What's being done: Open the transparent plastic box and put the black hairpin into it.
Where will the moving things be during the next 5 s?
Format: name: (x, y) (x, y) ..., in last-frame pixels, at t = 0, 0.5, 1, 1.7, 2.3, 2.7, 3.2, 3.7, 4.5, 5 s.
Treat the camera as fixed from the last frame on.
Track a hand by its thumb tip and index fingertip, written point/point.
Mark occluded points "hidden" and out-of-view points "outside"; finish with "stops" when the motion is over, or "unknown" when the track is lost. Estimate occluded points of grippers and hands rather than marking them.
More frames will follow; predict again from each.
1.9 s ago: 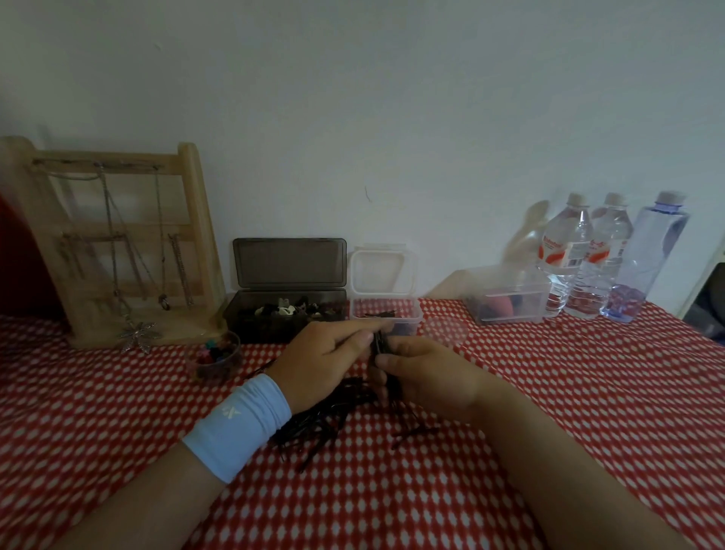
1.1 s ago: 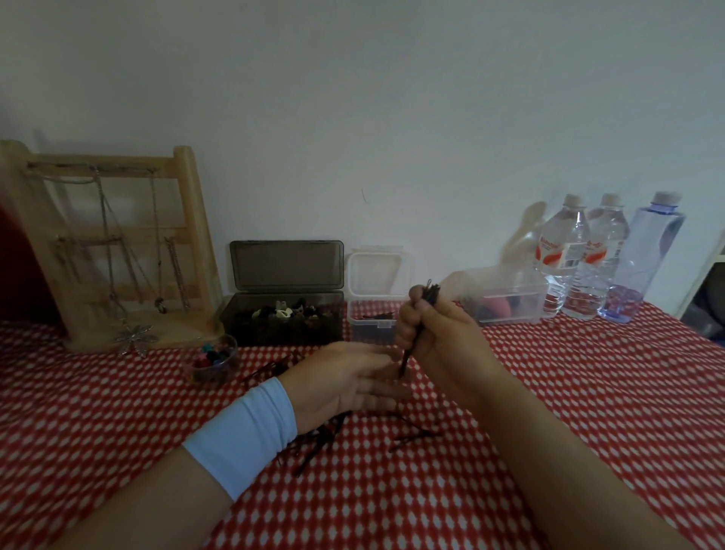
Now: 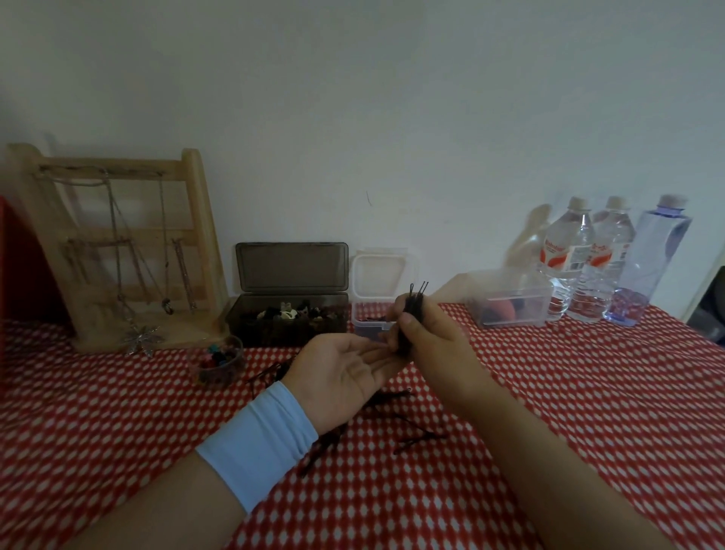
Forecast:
bunch of black hairpins: (410, 321) (400, 338) (405, 347) (410, 345) (381, 306) (387, 318) (395, 318) stops
left hand: (380, 343)/(406, 337) (362, 303)/(378, 290) (384, 311)/(410, 293) (400, 310)/(416, 299) (351, 290)/(364, 274) (383, 319)/(389, 300) (383, 317)/(387, 317) (388, 318)/(397, 302) (391, 323)/(401, 296) (385, 325)/(397, 305)
right hand: (401, 315)/(390, 315) (388, 334)/(376, 335) (390, 335)/(378, 335) (390, 324)/(373, 324) (383, 311)/(370, 296) (411, 291)/(395, 281) (423, 318)/(434, 318) (433, 324)/(440, 323) (431, 326)/(433, 325) (435, 317)/(439, 319)

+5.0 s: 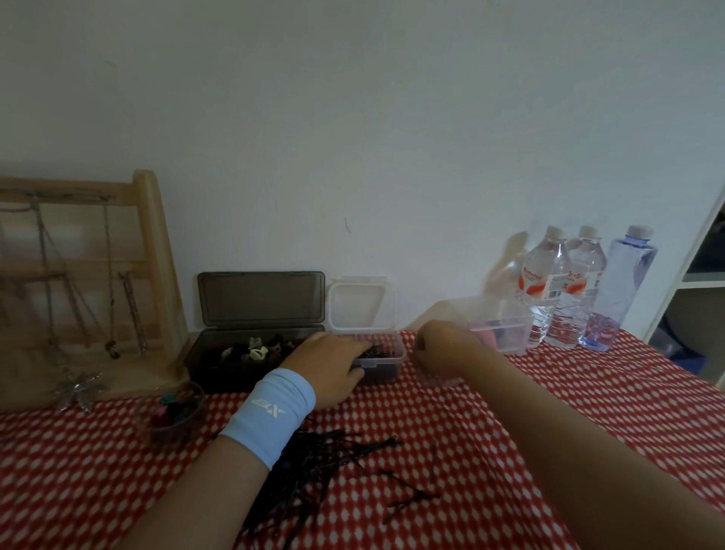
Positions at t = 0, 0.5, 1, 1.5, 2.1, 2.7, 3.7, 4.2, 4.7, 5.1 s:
bunch of black hairpins: hidden hidden hidden hidden hidden hidden (343, 450) (331, 441) (338, 436) (366, 407)
loose pile of black hairpins: (302, 471) (302, 471) (302, 496) (317, 466) (307, 461) (306, 461) (297, 457) (280, 457) (280, 455) (277, 461)
left hand: (366, 363)/(378, 339) (366, 358)/(382, 332) (408, 511)/(385, 441) (352, 475)/(349, 403) (331, 505)/(330, 426) (328, 500)/(330, 430) (333, 459)/(321, 436) (313, 461)/(304, 435) (313, 442)/(306, 413) (310, 437)/(309, 408)
right hand: (417, 350)/(421, 351) (383, 332)/(377, 324) (409, 499)/(400, 436) (379, 455)/(352, 406) (345, 435)/(328, 427) (347, 458)/(337, 441) (332, 481)/(314, 447) (318, 447)/(303, 432) (339, 429)/(320, 420) (361, 400)/(353, 413)

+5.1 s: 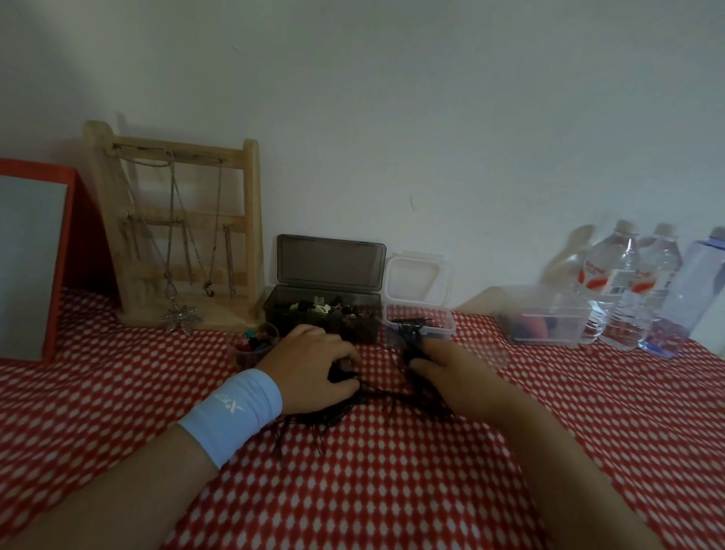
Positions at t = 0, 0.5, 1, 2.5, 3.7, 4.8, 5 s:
bunch of black hairpins: (416, 363) (405, 374) (408, 372) (409, 373) (399, 387) (418, 298) (412, 305)
left hand: (366, 378)/(365, 358) (371, 340)/(371, 338) (377, 343)/(388, 348) (383, 354)/(379, 319) (384, 343)/(416, 328) (411, 340)/(413, 365) (401, 333)/(407, 356)
right hand: (412, 357)/(404, 367) (391, 362)/(390, 371) (391, 363)/(391, 376) (394, 354)/(389, 363) (388, 358)/(375, 376) (408, 281)/(403, 280) (397, 285)/(391, 285)

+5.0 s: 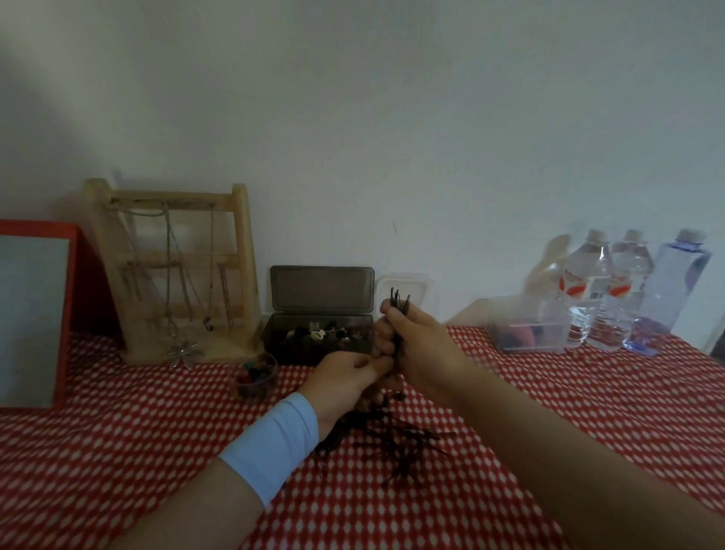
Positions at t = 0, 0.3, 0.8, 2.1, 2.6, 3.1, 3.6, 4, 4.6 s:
bunch of black hairpins: (399, 329) (398, 303) (407, 294) (395, 337) hidden hidden hidden hidden hidden
small black claw clip: hidden hidden (380, 400) (380, 400) (371, 389) (366, 368) (354, 331) (269, 344) hidden
small black claw clip: (399, 396) (399, 396) (399, 396) (399, 396) (399, 396) (397, 393) (371, 361) (306, 349) hidden
left hand: (390, 356)/(398, 377) (380, 331)/(402, 343) (378, 309)/(379, 324) (384, 330)/(386, 333) (385, 397)/(390, 390) (367, 364)/(373, 366) (352, 328)/(355, 324) (268, 339)/(275, 338) (303, 367)/(316, 348)
right hand: (383, 310)/(378, 312) (387, 286)/(379, 287) (397, 285)/(390, 291) (393, 346)/(410, 348) (391, 371)/(391, 366) (398, 398)/(393, 393) (369, 359)/(364, 360) (306, 352)/(304, 348) (356, 365)/(341, 365)

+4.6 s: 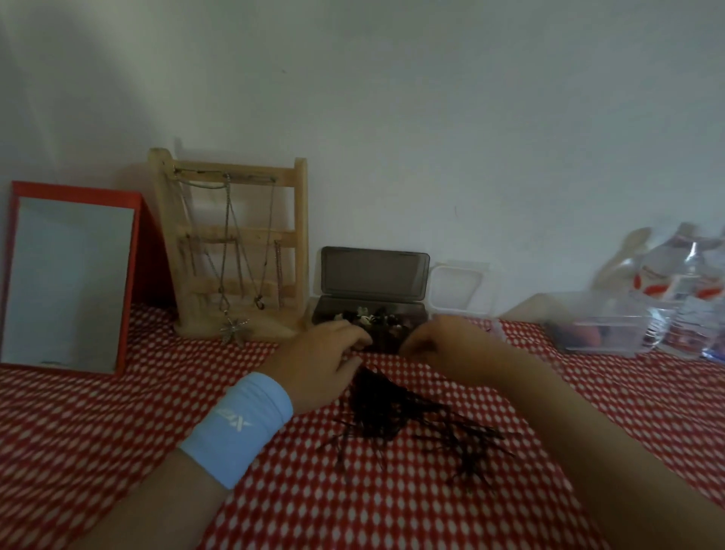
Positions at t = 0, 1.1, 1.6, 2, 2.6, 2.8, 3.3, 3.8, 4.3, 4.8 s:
loose pile of black hairpins: (386, 408) (451, 415) (437, 410) (429, 403) (404, 411) (414, 413) (400, 416) (429, 409) (427, 389) (429, 399)
left hand: (362, 353)/(374, 334) (455, 424)/(455, 390) (447, 417)/(442, 371) (430, 416)/(423, 371) (396, 445)/(392, 379) (386, 423)/(408, 357) (352, 436)/(352, 407) (402, 377)/(416, 370) (416, 400)/(411, 389) (405, 376)/(405, 363)
right hand: (412, 354)/(396, 353) (472, 430)/(463, 417) (455, 425)/(433, 374) (449, 407)/(439, 393) (431, 430)/(377, 379) (411, 402)/(378, 358) (378, 430)/(361, 404) (425, 407)/(417, 379) (424, 395)/(401, 378) (429, 370)/(398, 361)

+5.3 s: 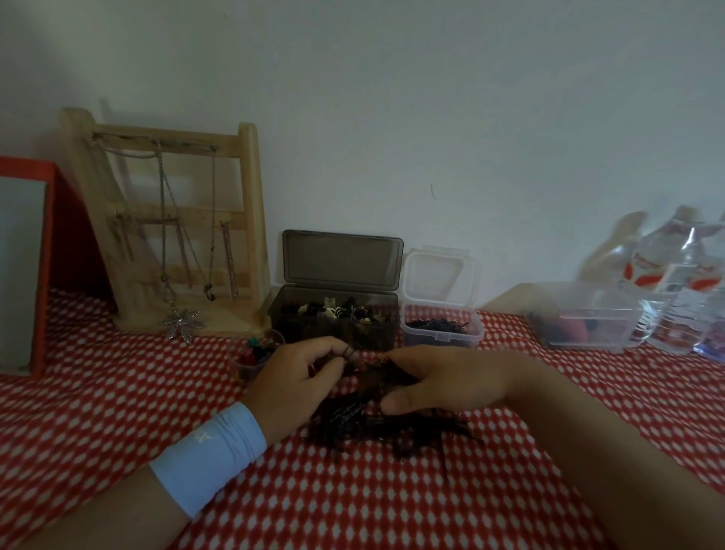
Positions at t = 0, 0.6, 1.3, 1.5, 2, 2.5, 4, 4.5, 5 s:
bunch of black hairpins: (391, 374) (389, 373) (386, 369) (382, 375) (404, 329) (398, 325) (416, 307) (416, 307) (424, 303)
left hand: (341, 358)/(363, 362) (363, 362)/(369, 352) (365, 351)/(385, 312) (372, 352)/(388, 309) (402, 379)/(382, 325) (391, 373)/(400, 378) (368, 336)/(409, 358) (365, 344)/(409, 372) (381, 357)/(406, 360)
right hand: (377, 397)/(371, 395) (372, 372)/(376, 386) (368, 377)/(361, 370) (364, 376)/(359, 386) (384, 312)/(380, 308) (381, 312)/(373, 307) (398, 295)/(389, 291) (399, 299)/(390, 299) (406, 290)/(399, 287)

